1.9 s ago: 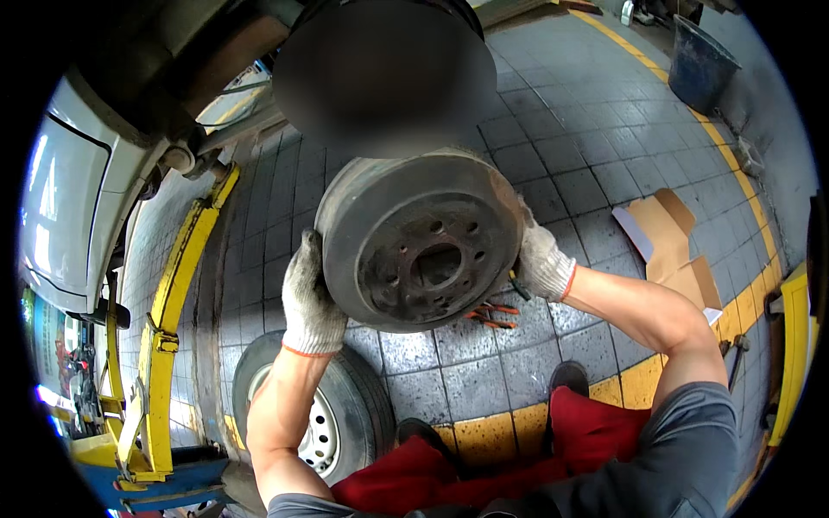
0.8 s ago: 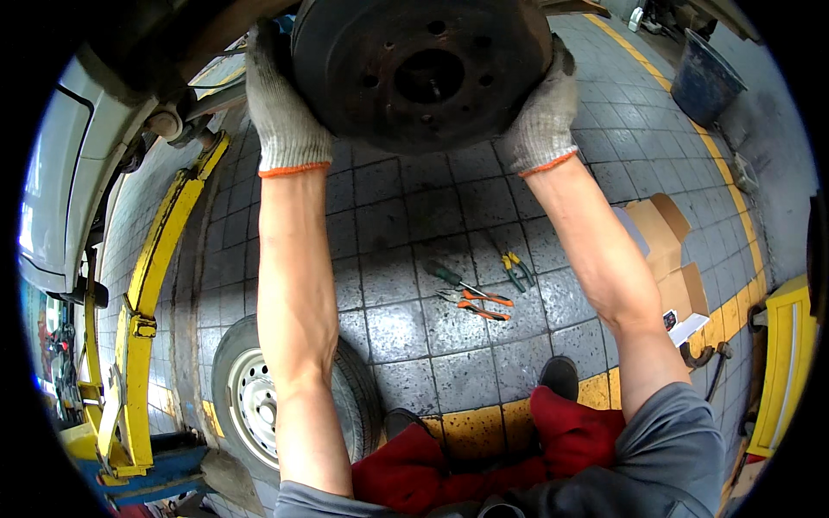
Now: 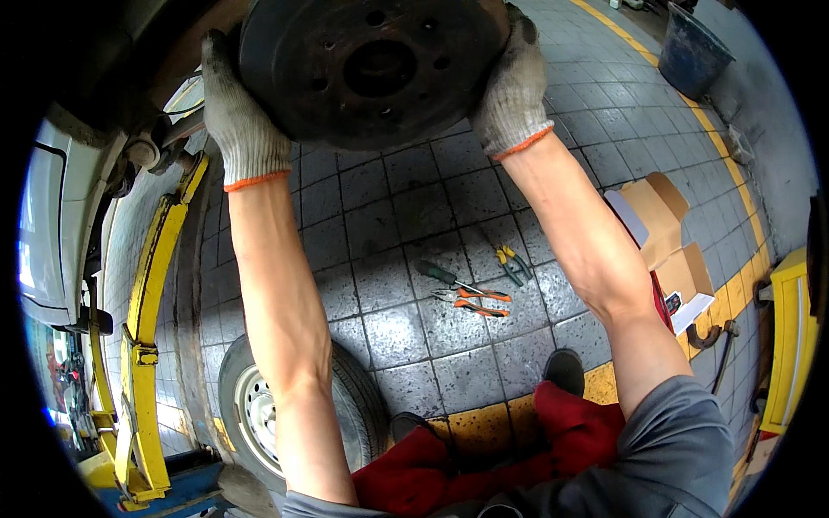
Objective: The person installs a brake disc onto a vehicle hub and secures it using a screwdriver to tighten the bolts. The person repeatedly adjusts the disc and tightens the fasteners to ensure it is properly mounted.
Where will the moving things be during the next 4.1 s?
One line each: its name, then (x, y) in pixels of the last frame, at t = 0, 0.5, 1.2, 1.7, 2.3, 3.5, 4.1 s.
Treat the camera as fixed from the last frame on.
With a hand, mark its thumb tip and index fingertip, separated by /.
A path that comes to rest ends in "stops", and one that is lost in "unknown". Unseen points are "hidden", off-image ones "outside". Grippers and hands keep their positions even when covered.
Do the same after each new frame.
dark round metal brake drum: (376, 58) (370, 62) (376, 58) (371, 45) (369, 42) stops
left hand: (209, 42)/(240, 24) (227, 82)/(251, 54) (232, 86)/(254, 53) (237, 84)/(267, 65) (234, 51)/(220, 49) (419, 83)/(343, 3) (406, 96)/(356, 3)
right hand: (490, 22)/(459, 22) outside outside outside outside outside outside

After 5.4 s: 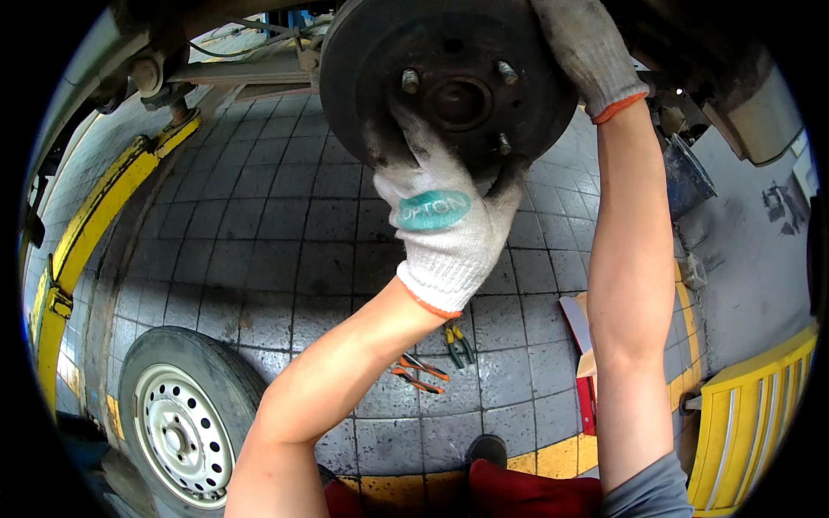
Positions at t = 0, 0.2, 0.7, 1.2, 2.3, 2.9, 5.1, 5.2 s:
left hand: (515, 170)/(401, 88) (510, 169)/(408, 75) (477, 161)/(444, 54) (459, 151)/(433, 51) (448, 156)/(451, 49) (441, 158)/(460, 53) (451, 155)/(422, 54) (452, 154)/(422, 54)
right hand: (508, 4)/outside (526, 20)/outside (568, 76)/(561, 52) (509, 84)/(515, 50) (539, 91)/(542, 71) (537, 98)/(548, 78) (535, 77)/(540, 52) (533, 76)/(539, 50)

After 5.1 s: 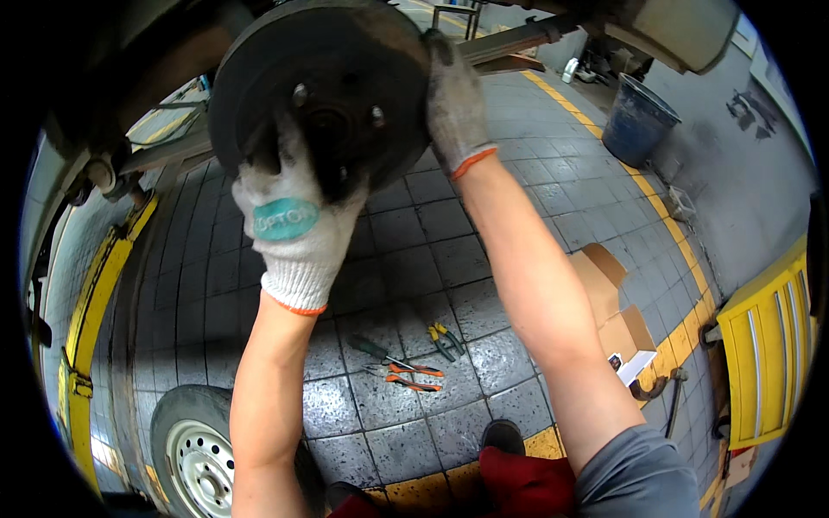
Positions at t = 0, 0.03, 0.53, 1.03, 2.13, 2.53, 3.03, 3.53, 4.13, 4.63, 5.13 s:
green and black handled screwdriver: (385, 355) (385, 355) (385, 355) (385, 355) (375, 337) (515, 234) (437, 194) (376, 40) (391, 63) (402, 156) (393, 87)
left hand: (355, 172)/(286, 98) (355, 172)/(286, 98) (349, 177)/(283, 103) (365, 169)/(294, 95) (367, 170)/(287, 95) (366, 171)/(292, 93) (365, 174)/(303, 99) (373, 177)/(306, 101) (371, 175)/(311, 101) (373, 178)/(302, 97) (374, 174)/(310, 97)
right hand: (422, 67)/(421, 41) (420, 68)/(420, 40) (408, 69)/(413, 42) (431, 55)/(428, 34) (384, 349)/(381, 328) (488, 260)/(496, 198) (390, 190)/(401, 138) (334, 82)/(356, 59) (354, 90)/(354, 60) (385, 151)/(370, 120) (357, 99)/(358, 59)

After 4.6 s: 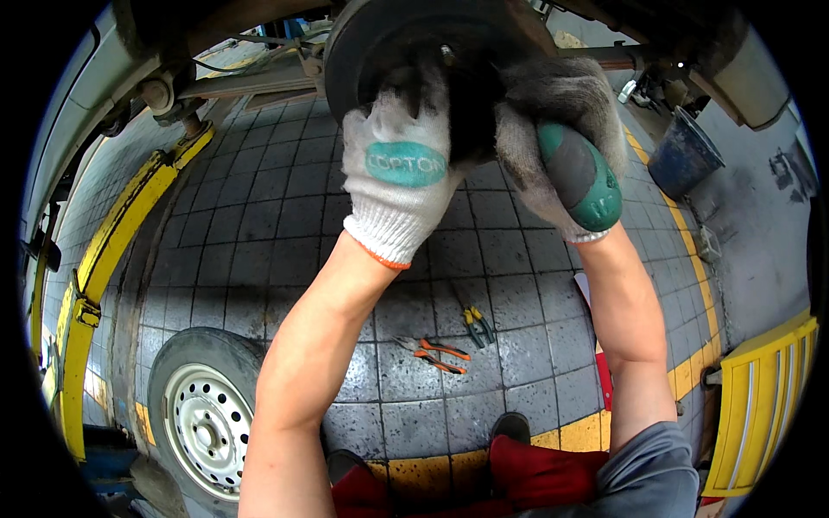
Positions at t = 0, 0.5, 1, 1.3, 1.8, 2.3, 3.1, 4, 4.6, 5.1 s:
green and black handled screwdriver: (554, 140) (574, 83) (560, 138) (578, 57) (568, 40) (589, 66) (627, 93) (580, 110) (566, 98) (558, 113)
left hand: (470, 151)/(428, 57) (472, 148)/(436, 59) (473, 152)/(433, 63) (473, 151)/(435, 68) (473, 153)/(434, 66) (476, 147)/(444, 65) (451, 130)/(440, 69) (475, 147)/(439, 65) stops
right hand: (507, 129)/(509, 98) (501, 76)/(515, 42) (501, 123)/(521, 90) (521, 71)/(515, 41) (507, 60)/(517, 32) (520, 64)/(521, 42) (543, 94)/(559, 60) (507, 98)/(519, 64) (499, 89)/(514, 45) (490, 106)/(516, 62)

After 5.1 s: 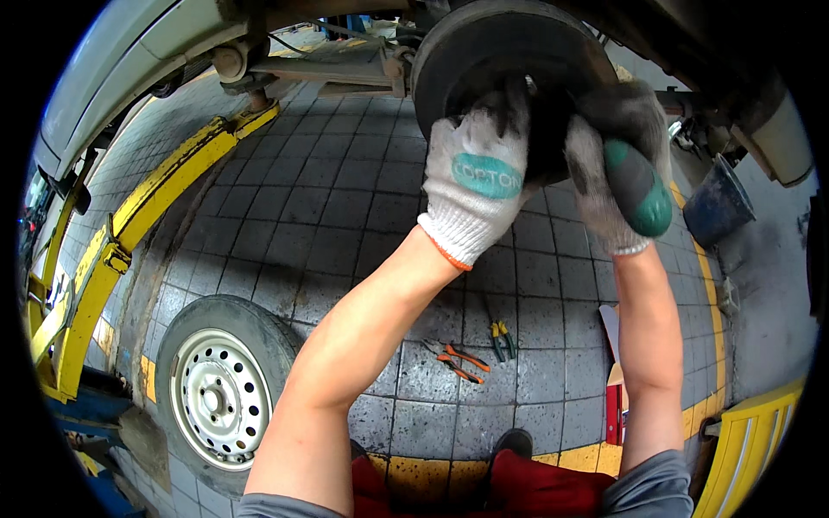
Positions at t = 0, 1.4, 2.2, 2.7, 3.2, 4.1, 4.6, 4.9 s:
green and black handled screwdriver: (617, 153) hidden hidden hidden hidden (613, 192) (607, 170) (643, 91)
left hand: (535, 173)/(517, 92) (546, 137)/(539, 114) (545, 139)/(543, 109) (543, 133)/(535, 109) (527, 150)/(528, 115) (532, 171)/(501, 87) (525, 168)/(517, 82) (530, 166)/(514, 82)

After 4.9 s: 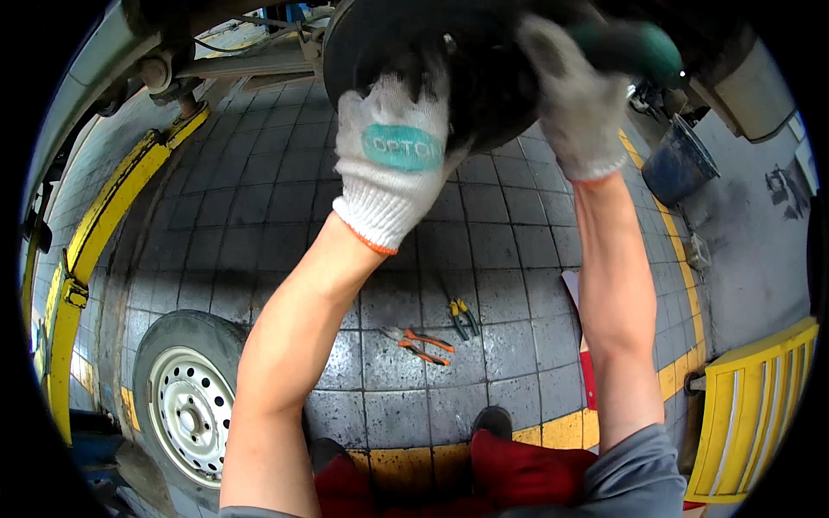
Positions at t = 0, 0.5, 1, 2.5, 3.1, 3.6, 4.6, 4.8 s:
green and black handled screwdriver: (586, 41) (552, 122) (573, 82) (599, 187) (526, 185) (524, 194) (547, 198) (547, 192)
left hand: (463, 133)/(435, 45) (463, 139)/(434, 51) (459, 140)/(431, 55) (469, 136)/(409, 40) (439, 128)/(417, 78) (434, 131)/(422, 66) (458, 143)/(417, 53) (452, 144)/(417, 57)
right hand: (507, 59)/(501, 33) (492, 114)/(506, 68) (498, 60)/(508, 32) (521, 169)/(545, 117) (472, 178)/(484, 123) (459, 175)/(484, 140) (481, 181)/(498, 137) (483, 169)/(499, 130)

